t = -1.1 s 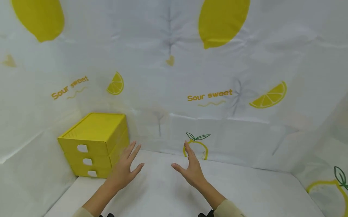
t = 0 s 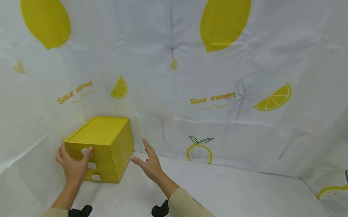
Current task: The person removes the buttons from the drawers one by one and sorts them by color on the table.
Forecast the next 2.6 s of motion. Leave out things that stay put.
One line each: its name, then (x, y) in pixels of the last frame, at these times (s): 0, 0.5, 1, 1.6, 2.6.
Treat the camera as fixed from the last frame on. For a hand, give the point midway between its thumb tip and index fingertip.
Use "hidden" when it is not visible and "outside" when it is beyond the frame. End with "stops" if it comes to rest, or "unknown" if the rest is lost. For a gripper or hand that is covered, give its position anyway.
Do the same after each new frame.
yellow three-drawer cabinet: (101, 147) (101, 148) (103, 151) (103, 152) (119, 154)
yellow drawer with white handle: (89, 151) (88, 151) (98, 155) (100, 155) (118, 159)
left hand: (80, 146) (79, 146) (83, 151) (85, 147) (102, 151)
right hand: (141, 148) (128, 143) (120, 147) (131, 139) (148, 144)

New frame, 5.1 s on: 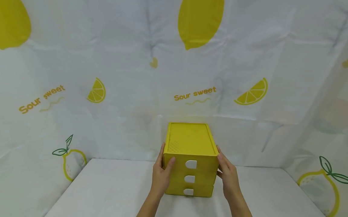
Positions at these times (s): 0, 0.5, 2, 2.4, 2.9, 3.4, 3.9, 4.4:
yellow three-drawer cabinet: (190, 157) (189, 147) stops
yellow drawer with white handle: (191, 163) (190, 164) (192, 164) (193, 167) (193, 171) (193, 175) (193, 179) (194, 183)
left hand: (173, 150) (172, 152) (194, 166) (195, 171) (195, 176) (196, 184) (196, 194) (195, 198)

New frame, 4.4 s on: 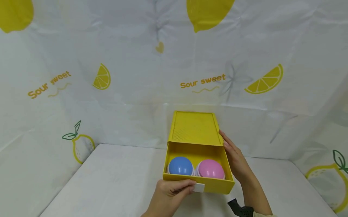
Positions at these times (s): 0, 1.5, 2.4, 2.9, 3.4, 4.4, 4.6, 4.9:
pink round button: (210, 169) (210, 169) (213, 172) (213, 172) (213, 169) (187, 145) (174, 140) (158, 140)
left hand: (199, 188) (216, 164) (221, 170) (222, 171) (222, 170) (190, 138) (175, 133) (156, 136)

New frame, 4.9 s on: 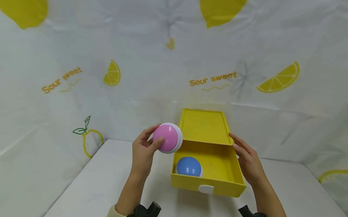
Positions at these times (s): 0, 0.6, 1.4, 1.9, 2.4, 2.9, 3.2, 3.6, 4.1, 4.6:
pink round button: (167, 138) (160, 139) (157, 157) (157, 159) (157, 159) (162, 154) (164, 150) stops
left hand: (165, 133) (159, 135) (160, 152) (160, 154) (163, 158) (168, 154) (170, 150) (168, 146) (183, 144) (202, 157)

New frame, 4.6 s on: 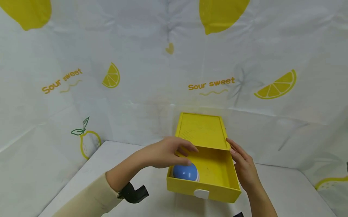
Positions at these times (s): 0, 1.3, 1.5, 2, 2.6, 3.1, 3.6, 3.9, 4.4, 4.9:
blue round button: (185, 172) (191, 172) (192, 172) (193, 172) (192, 171) (194, 168) (188, 156) (172, 144) (153, 148) (155, 157)
left hand: (198, 161) (206, 168) (204, 169) (204, 171) (204, 172) (206, 170) (196, 152) (178, 137) (155, 142) (158, 151)

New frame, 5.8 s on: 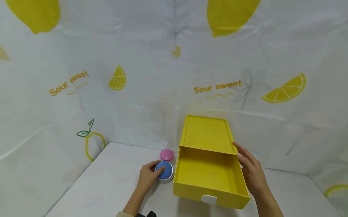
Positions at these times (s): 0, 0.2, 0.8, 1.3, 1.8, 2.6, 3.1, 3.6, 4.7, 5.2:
yellow drawer with white handle: (210, 181) (210, 181) (210, 181) (210, 181) (210, 181) (210, 181) (209, 180) (210, 179) (209, 159) (207, 158)
left hand: (167, 165) (167, 166) (165, 167) (165, 168) (170, 159) (207, 202) (214, 200) (213, 196) (210, 160) (207, 175)

